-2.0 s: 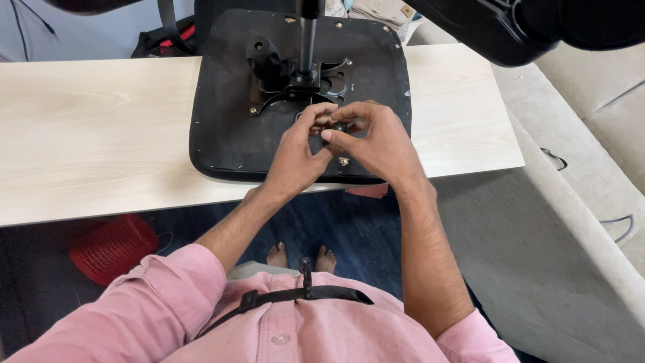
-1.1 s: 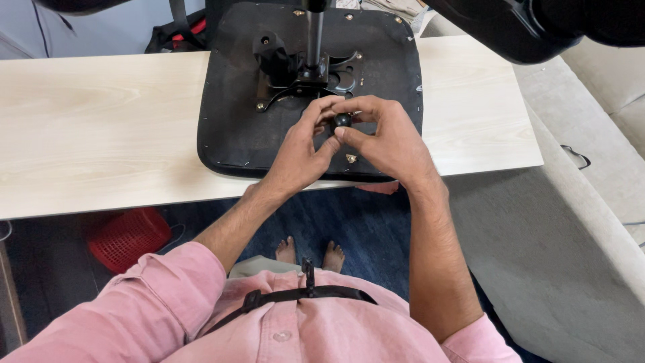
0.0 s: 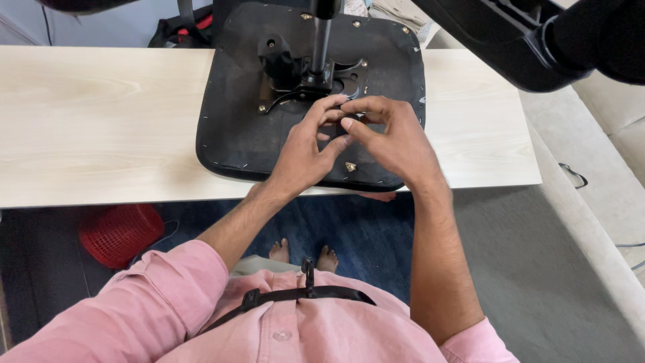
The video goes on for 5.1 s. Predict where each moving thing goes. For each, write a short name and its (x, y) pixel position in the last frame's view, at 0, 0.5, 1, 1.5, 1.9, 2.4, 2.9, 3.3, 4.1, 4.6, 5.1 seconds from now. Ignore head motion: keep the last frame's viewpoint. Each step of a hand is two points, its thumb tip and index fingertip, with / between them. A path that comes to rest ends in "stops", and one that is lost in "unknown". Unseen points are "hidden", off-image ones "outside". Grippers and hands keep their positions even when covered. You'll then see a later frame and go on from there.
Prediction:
black-handled screwdriver: (346, 124) (342, 129) (340, 131) (337, 131) (339, 129) (342, 131) (344, 138) (346, 135) (343, 133) (344, 131) (338, 137)
left hand: (352, 141)/(344, 96) (357, 143)/(341, 90) (353, 148)/(339, 97) (350, 145)/(341, 102) (353, 142)/(344, 102) (352, 144)/(349, 99) (361, 150)/(346, 103) (356, 148)/(342, 101) (346, 144)/(353, 104) (353, 147)/(344, 102) (353, 153)/(348, 127)
right hand: (342, 120)/(345, 104) (341, 120)/(339, 109) (342, 130)/(350, 116) (335, 130)/(347, 114) (339, 126)/(349, 110) (332, 132)/(329, 111) (340, 130)/(343, 117) (346, 130)/(352, 118) (342, 129)/(342, 117) (340, 127)/(345, 108) (335, 127)/(342, 116)

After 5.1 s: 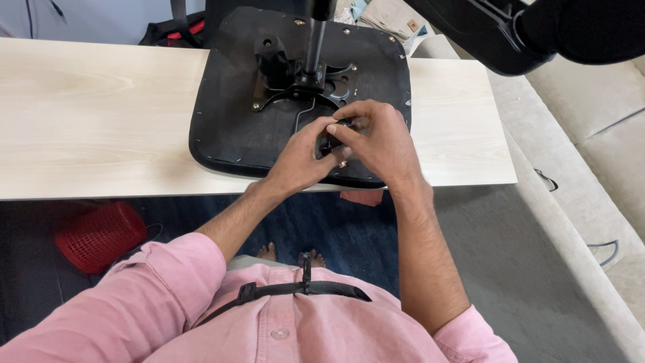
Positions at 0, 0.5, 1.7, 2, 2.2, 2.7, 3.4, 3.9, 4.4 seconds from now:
black-handled screwdriver: (334, 137) (330, 133) (323, 127) (319, 127) (321, 126) (336, 130) (365, 145) stops
left hand: (348, 154)/(343, 129) (338, 152)/(334, 129) (321, 147)/(324, 137) (306, 152)/(302, 140) (305, 163)/(298, 152) (319, 179)/(307, 161) (349, 188)/(344, 158) (347, 172)/(344, 171) (348, 173)/(344, 169)
right hand: (331, 128)/(338, 117) (327, 138)/(325, 116) (315, 135)/(314, 118) (310, 134)/(309, 116) (311, 135)/(311, 116) (330, 135)/(332, 117) (358, 142)/(363, 127) (362, 146)/(364, 132) (361, 149)/(364, 133)

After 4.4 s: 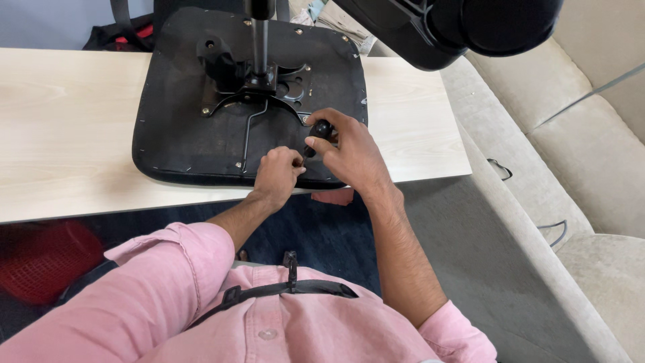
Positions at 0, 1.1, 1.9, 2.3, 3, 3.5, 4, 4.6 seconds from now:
black-handled screwdriver: (316, 136) (320, 133) (307, 124) (312, 135) (321, 139) (315, 141) (322, 138) (322, 136)
left hand: (304, 168)/(300, 164) (300, 164)/(297, 160) (297, 164)/(293, 162) (318, 165)/(309, 141) (334, 157)/(327, 128) (340, 153)/(333, 124) (331, 155)/(321, 101) (333, 153)/(325, 104)
right hand: (308, 141)/(311, 125) (311, 135)/(314, 120) (295, 125)/(302, 98) (305, 129)/(327, 128) (315, 139)/(320, 124) (310, 127)/(326, 121) (315, 134)/(314, 119) (305, 132)/(322, 112)

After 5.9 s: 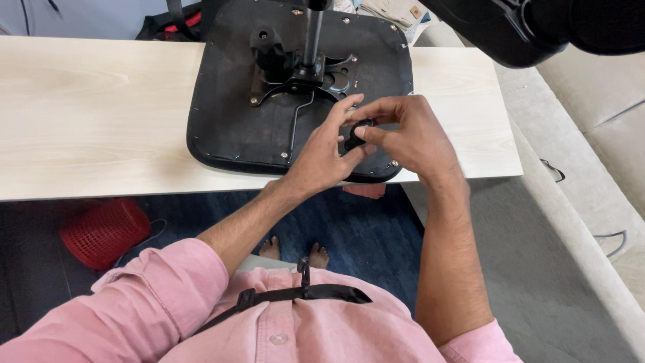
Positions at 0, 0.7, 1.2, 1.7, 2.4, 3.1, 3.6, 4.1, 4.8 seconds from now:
left hand: (370, 151)/(358, 99) (365, 143)/(353, 92) (374, 144)/(351, 83) (367, 140)/(348, 87) (380, 145)/(360, 91) (372, 139)/(369, 90) (372, 142)/(359, 89) (369, 144)/(354, 89) (378, 145)/(359, 86)
right hand: (357, 132)/(356, 117) (352, 129)/(354, 108) (359, 123)/(369, 111) (356, 119)/(370, 114) (364, 118)/(368, 110) (358, 125)/(365, 110) (357, 126)/(365, 106) (355, 126)/(370, 113) (357, 123)/(368, 108)

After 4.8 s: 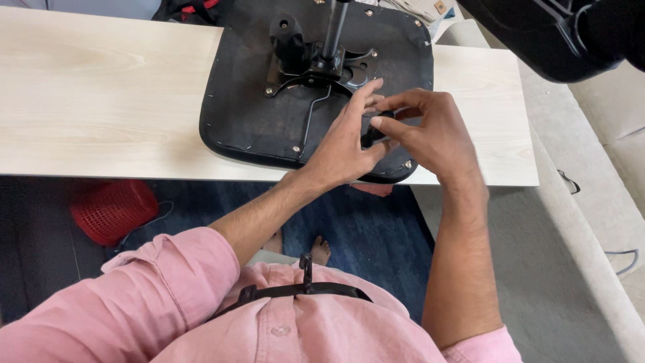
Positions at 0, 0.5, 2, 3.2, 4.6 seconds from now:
left hand: (392, 144)/(377, 83) (391, 135)/(370, 82) (382, 144)/(373, 85) (384, 138)/(373, 91) (381, 149)/(375, 100)
right hand: (373, 120)/(385, 106) (382, 120)/(396, 108) (378, 125)/(389, 110) (372, 126)/(381, 109) (374, 136)/(375, 116)

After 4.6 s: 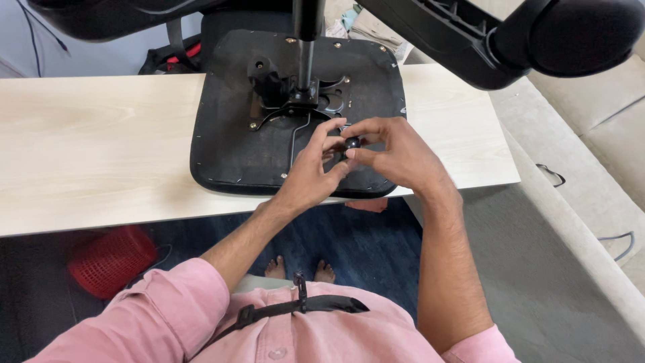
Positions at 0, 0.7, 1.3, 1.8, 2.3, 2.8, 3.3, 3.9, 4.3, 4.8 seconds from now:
left hand: (356, 165)/(344, 120) (366, 171)/(355, 133) (362, 171)/(344, 120) (356, 167)/(344, 138) (360, 161)/(362, 136) (367, 162)/(366, 134) (370, 167)/(354, 133) (362, 154)/(360, 130) (360, 156)/(352, 130) (359, 154)/(354, 134)
right hand: (346, 154)/(346, 134) (350, 159)/(362, 141) (345, 154)/(356, 141) (337, 151)/(353, 139) (347, 151)/(346, 135) (357, 147)/(358, 137) (355, 147)/(372, 138) (352, 151)/(349, 127) stops

